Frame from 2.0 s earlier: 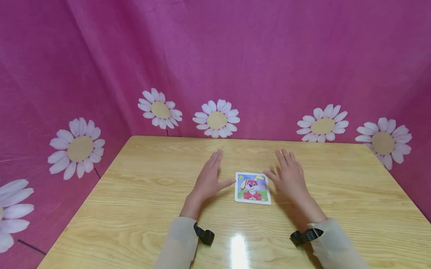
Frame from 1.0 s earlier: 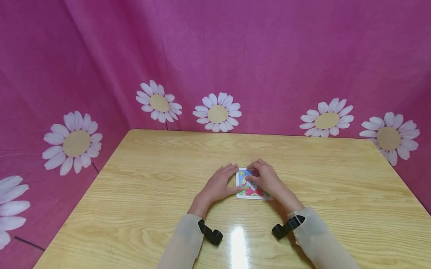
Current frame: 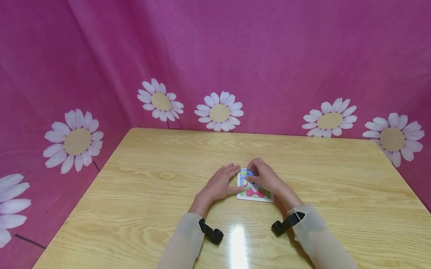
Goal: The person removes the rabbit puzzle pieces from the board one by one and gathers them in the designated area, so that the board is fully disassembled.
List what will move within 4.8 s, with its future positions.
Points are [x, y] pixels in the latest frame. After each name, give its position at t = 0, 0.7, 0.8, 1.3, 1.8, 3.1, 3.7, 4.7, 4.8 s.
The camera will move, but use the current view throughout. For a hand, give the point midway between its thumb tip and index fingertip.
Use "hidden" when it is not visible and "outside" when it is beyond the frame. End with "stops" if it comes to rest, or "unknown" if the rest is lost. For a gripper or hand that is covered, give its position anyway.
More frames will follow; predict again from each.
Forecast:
blue puzzle piece with sun: [244, 173] [243, 172] [244, 172] [247, 172] [257, 172] [282, 175] stops
right hand: [248, 172] [248, 170] [248, 170] [252, 169] [261, 170] [286, 172] [286, 172] [283, 172] [282, 171]

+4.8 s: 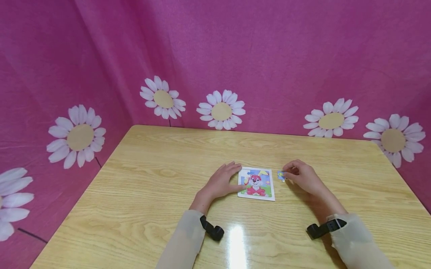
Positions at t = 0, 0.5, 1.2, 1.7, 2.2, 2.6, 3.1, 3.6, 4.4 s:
right hand: [283, 171] [268, 172] [259, 172] [259, 172] [259, 172] [259, 171] [259, 171] [260, 170] [266, 167]

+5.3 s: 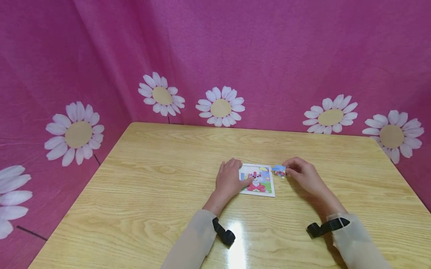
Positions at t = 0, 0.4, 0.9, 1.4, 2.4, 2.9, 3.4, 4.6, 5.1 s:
blue puzzle piece with red patch: [279, 170] [287, 171] [296, 171] [297, 172] [296, 172] hidden hidden hidden hidden
right hand: [284, 166] [291, 167] [300, 167] [301, 169] [300, 168] [287, 166] [268, 169] [266, 167] [268, 165]

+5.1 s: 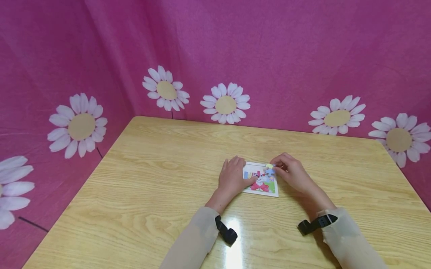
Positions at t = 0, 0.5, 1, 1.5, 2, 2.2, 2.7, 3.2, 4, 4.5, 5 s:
blue puzzle piece with yellow cloud: [270, 169] [276, 169] [286, 171] [297, 172] [308, 173] [313, 173] [319, 174] stops
right hand: [272, 165] [279, 165] [288, 166] [299, 168] [310, 168] [314, 169] [321, 169] [320, 170] [316, 171] [304, 168] [277, 169]

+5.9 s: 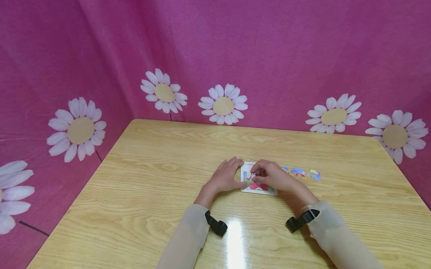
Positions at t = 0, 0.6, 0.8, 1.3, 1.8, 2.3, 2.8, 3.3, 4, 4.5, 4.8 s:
puzzle piece with rabbit ear: [247, 176] [248, 175] [248, 175] [248, 175] [256, 175] [269, 176] [280, 178] [287, 179] [287, 181] stops
right hand: [253, 174] [254, 174] [254, 173] [254, 171] [262, 172] [275, 173] [285, 175] [291, 178] [291, 179] [289, 177] [282, 176]

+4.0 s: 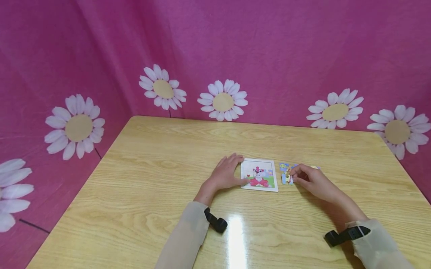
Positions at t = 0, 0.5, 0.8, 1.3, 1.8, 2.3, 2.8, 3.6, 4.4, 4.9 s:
puzzle piece with rabbit face: [259, 174] [259, 174] [259, 174] [259, 174] [259, 174] [259, 172] [259, 172] [259, 172] [277, 176] [290, 178]
right hand: [291, 175] [290, 174] [282, 172] [263, 172] [258, 171] [259, 170] [260, 169] [262, 167] [280, 169] [292, 172]

